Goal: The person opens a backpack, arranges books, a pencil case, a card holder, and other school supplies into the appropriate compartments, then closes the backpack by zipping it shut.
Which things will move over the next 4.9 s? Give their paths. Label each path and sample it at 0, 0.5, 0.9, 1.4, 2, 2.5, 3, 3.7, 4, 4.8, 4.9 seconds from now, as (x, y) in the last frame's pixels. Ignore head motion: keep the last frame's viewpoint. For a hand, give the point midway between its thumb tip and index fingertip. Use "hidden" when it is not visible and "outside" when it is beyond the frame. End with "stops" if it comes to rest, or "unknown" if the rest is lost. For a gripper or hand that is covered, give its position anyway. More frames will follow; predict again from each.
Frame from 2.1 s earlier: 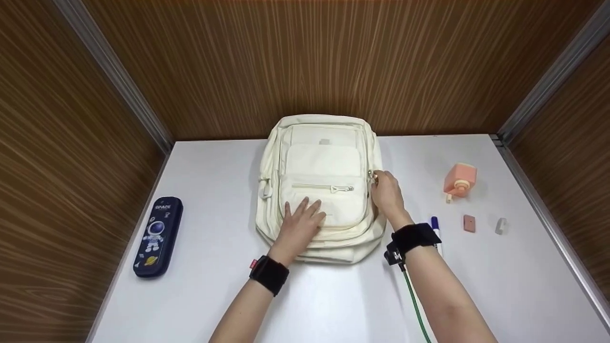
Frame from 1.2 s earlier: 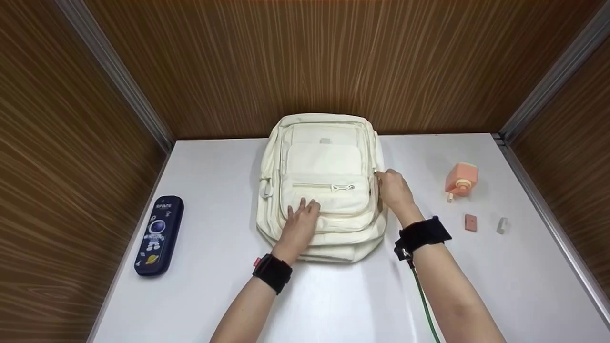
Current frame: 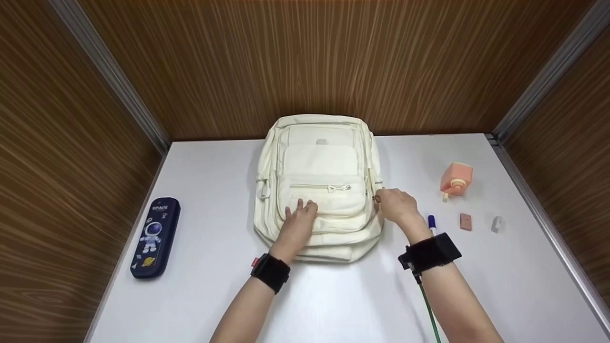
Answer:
left hand: (321, 209) (320, 208) (321, 208) (322, 208) (330, 218) (339, 233) (338, 234) (304, 236) (301, 235) (289, 236) (286, 235)
right hand: (385, 201) (384, 212) (381, 225) (359, 229) (350, 232) (347, 237) (351, 227) (356, 229) (351, 229) (334, 229) (335, 229)

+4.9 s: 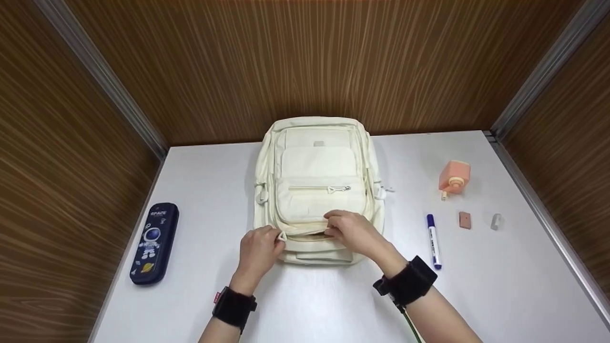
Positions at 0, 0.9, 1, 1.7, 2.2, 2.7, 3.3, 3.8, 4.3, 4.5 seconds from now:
left hand: (284, 237) (271, 209) (272, 206) (269, 189) (272, 183) (314, 209) (303, 211) (294, 200) (295, 186) (282, 185)
right hand: (332, 230) (339, 235) (340, 235) (343, 235) (342, 233) (338, 220) (353, 209) (367, 199) (360, 178) (359, 173)

